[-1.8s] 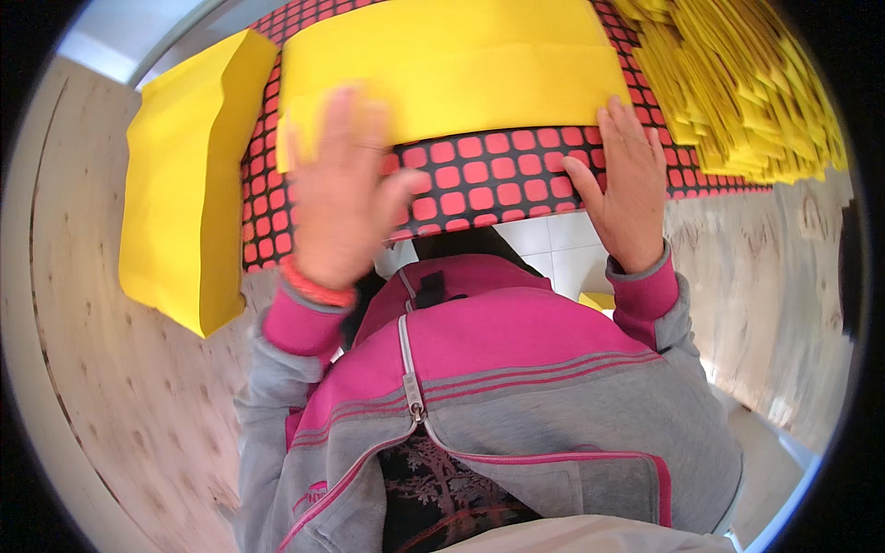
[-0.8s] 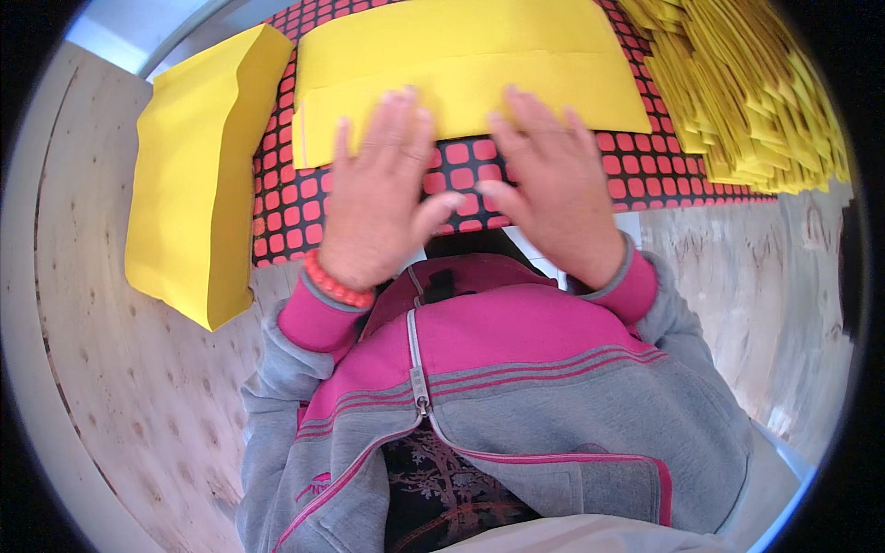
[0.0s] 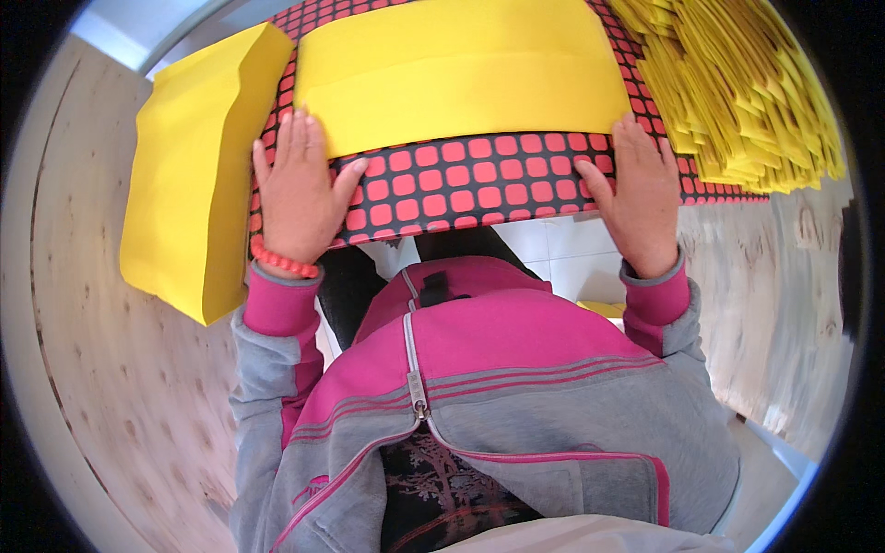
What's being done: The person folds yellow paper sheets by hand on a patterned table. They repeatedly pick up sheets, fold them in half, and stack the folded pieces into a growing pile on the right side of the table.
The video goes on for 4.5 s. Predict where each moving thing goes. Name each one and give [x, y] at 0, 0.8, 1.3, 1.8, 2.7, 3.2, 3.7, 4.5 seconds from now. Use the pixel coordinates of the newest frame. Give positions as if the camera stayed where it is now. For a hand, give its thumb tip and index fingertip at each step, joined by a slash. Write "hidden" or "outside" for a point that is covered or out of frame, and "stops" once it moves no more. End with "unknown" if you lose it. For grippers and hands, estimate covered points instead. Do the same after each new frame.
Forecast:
yellow paper with pink stripe: [460, 69] [464, 50] [451, 120] [443, 157] [464, 127] [429, 152] [444, 126] [447, 156]
left hand: [356, 161]/[315, 110] [395, 97]/[424, 69] [385, 179]/[431, 182] [366, 226]/[386, 184] [386, 198]/[383, 127] [352, 232]/[361, 195] [312, 211]/[319, 195] [320, 254]/[314, 215]
right hand: [583, 164]/[621, 123] [614, 142]/[602, 119] [481, 260]/[491, 253] [596, 167]/[604, 108] [433, 191]/[433, 180] [420, 215]/[404, 199] [613, 144]/[603, 119] [626, 179]/[617, 125]

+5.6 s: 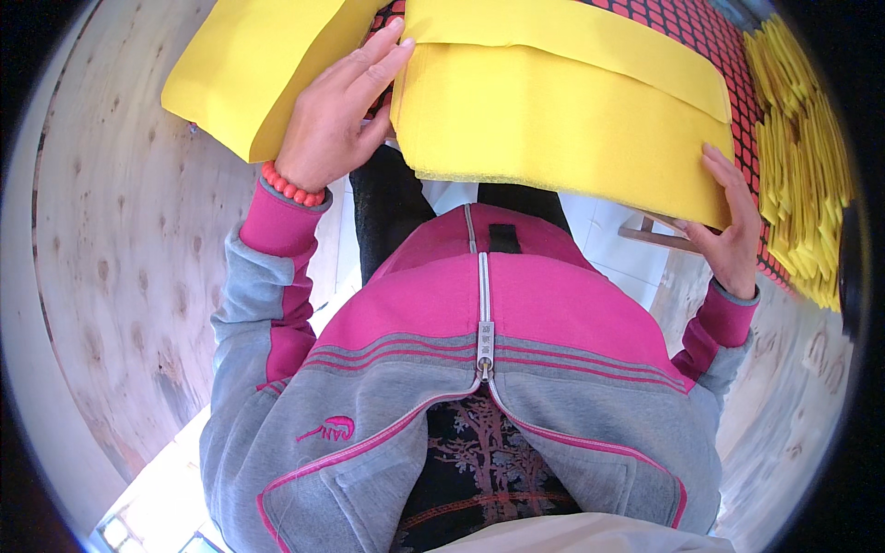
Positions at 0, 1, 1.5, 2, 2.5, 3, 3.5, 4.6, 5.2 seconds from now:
yellow paper with pink stripe: [564, 100] [589, 96] [604, 92] [603, 84] [600, 74] [595, 47] stops
left hand: [390, 99]/[416, 43] [440, 110]/[474, 86] [444, 110]/[454, 84] [424, 78]/[448, 60] [434, 76]/[447, 64] [431, 35]/[427, 17] [424, 25]/outside [409, 21]/outside [412, 21]/outside
right hand: [690, 217]/[705, 158] [662, 235]/[687, 159] [638, 224]/[665, 143] [604, 144]/[607, 116] [714, 173]/[718, 158] [721, 130]/[717, 114] [714, 121]/[723, 105] [718, 130]/[734, 107] [713, 130]/[731, 105]

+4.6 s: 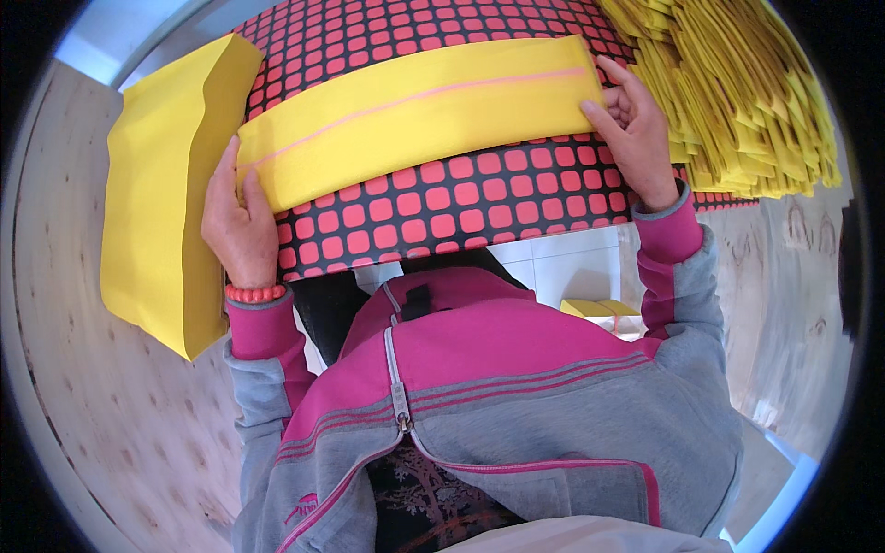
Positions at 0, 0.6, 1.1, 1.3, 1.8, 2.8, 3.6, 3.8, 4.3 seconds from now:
left hand: [249, 173]/[237, 142] [253, 169]/[238, 142] [384, 154]/[373, 98] [433, 135]/[415, 78] [420, 139]/[401, 88] [413, 164]/[370, 108] [369, 124]/[333, 142] [384, 115]/[333, 124] [408, 133]/[376, 75]

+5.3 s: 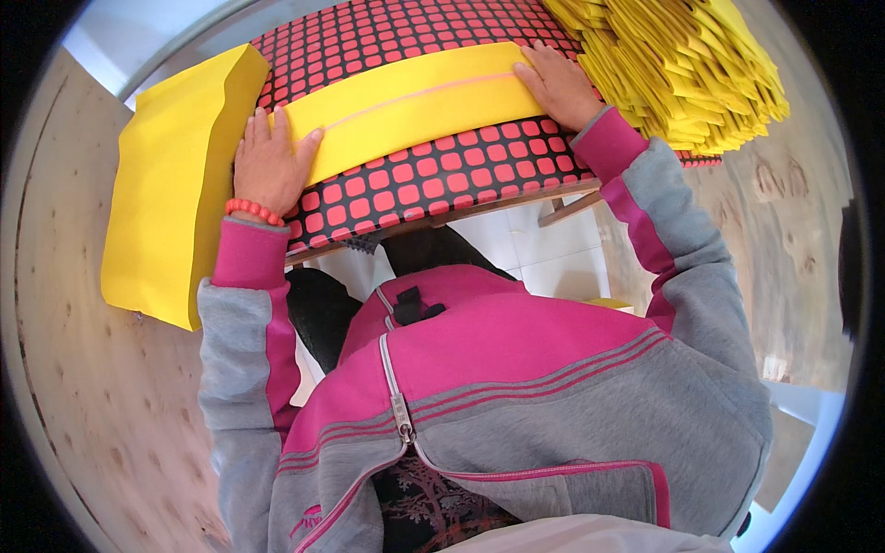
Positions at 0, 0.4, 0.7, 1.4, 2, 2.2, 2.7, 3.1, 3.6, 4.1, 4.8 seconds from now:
yellow paper with pink stripe: [412, 100] [405, 105] [402, 105] [398, 109] [402, 108] [407, 107] [411, 145] [400, 199] [408, 211] [338, 49] [346, 60]
left hand: [308, 133]/[278, 109] [371, 120]/[343, 84] [306, 137]/[278, 114] [315, 140]/[281, 110] [332, 128]/[299, 98] [318, 135]/[290, 99] [433, 236]/[458, 232] [409, 220]/[423, 200] [400, 232]/[416, 197] [300, 6]/outside [338, 70]/[337, 48]
right hand: [519, 67]/[526, 49] [429, 88]/[423, 58] [509, 68]/[508, 42] [506, 68]/[501, 44] [463, 80]/[459, 55] [490, 62]/[497, 37] [520, 125]/[537, 115] [516, 185]/[509, 200] [383, 107]/[363, 121] unknown

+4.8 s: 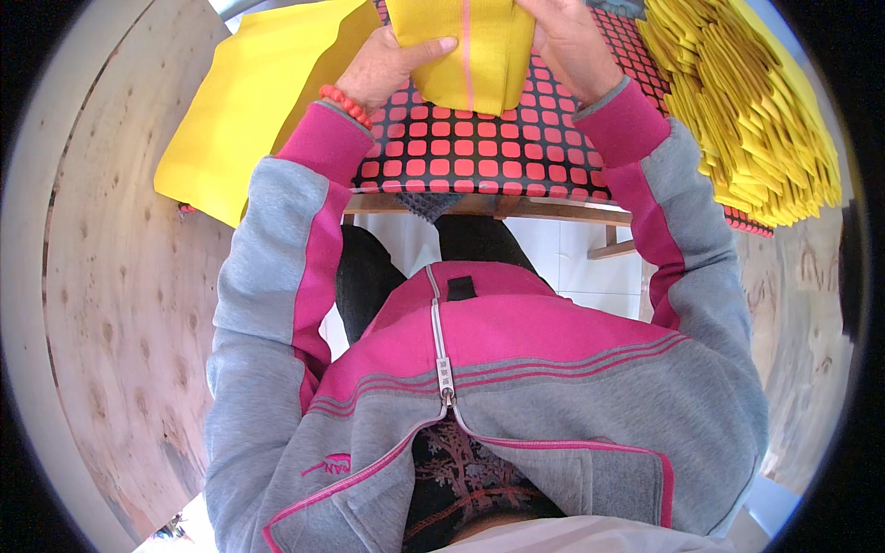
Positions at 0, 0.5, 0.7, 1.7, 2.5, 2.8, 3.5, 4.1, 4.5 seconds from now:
yellow paper with pink stripe: [463, 35] [466, 94] [470, 96] [469, 103] [468, 119] [468, 139] [471, 133] [471, 96] [501, 98]
left hand: [453, 41]/[455, 23] [441, 105]/[457, 109] [425, 117]/[430, 115] [471, 167]/[471, 103] [459, 169]/[462, 108] [472, 67]/[462, 37] [436, 206]/[465, 168] [438, 194]/[463, 165] [507, 206]/[528, 172]
right hand: outside [525, 68]/[496, 79] [534, 81]/[508, 95] [440, 90]/[414, 69] [434, 25]/[426, 10] [435, 18]/[422, 4] [436, 16]/[427, 3] [459, 2]/outside [587, 254]/[542, 256]

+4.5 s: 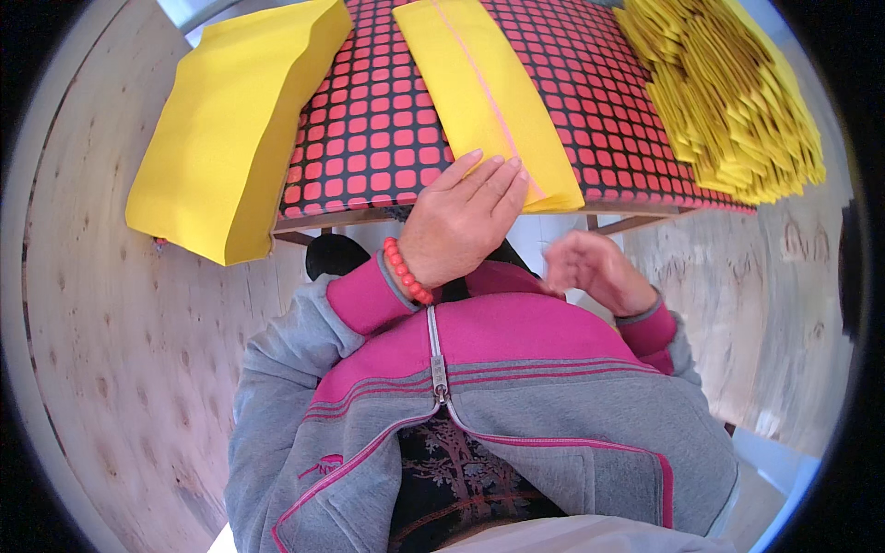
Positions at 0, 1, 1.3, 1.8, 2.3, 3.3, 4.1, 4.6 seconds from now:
yellow paper with pink stripe: [489, 100] [526, 145] [535, 161] [535, 147] [584, 143] hidden [790, 83] hidden
left hand: [502, 211]/[522, 176] [492, 218]/[502, 237] [555, 213]/[555, 230] [560, 219]/[555, 238] [478, 217]/[482, 237] [405, 258]/[403, 264] [400, 265]/[400, 262] [404, 270]/[404, 267]
right hand: [589, 257]/[542, 260] [568, 220]/[556, 198] [591, 248]/[577, 220] [592, 236]/[594, 210] [639, 219]/[636, 183] unknown

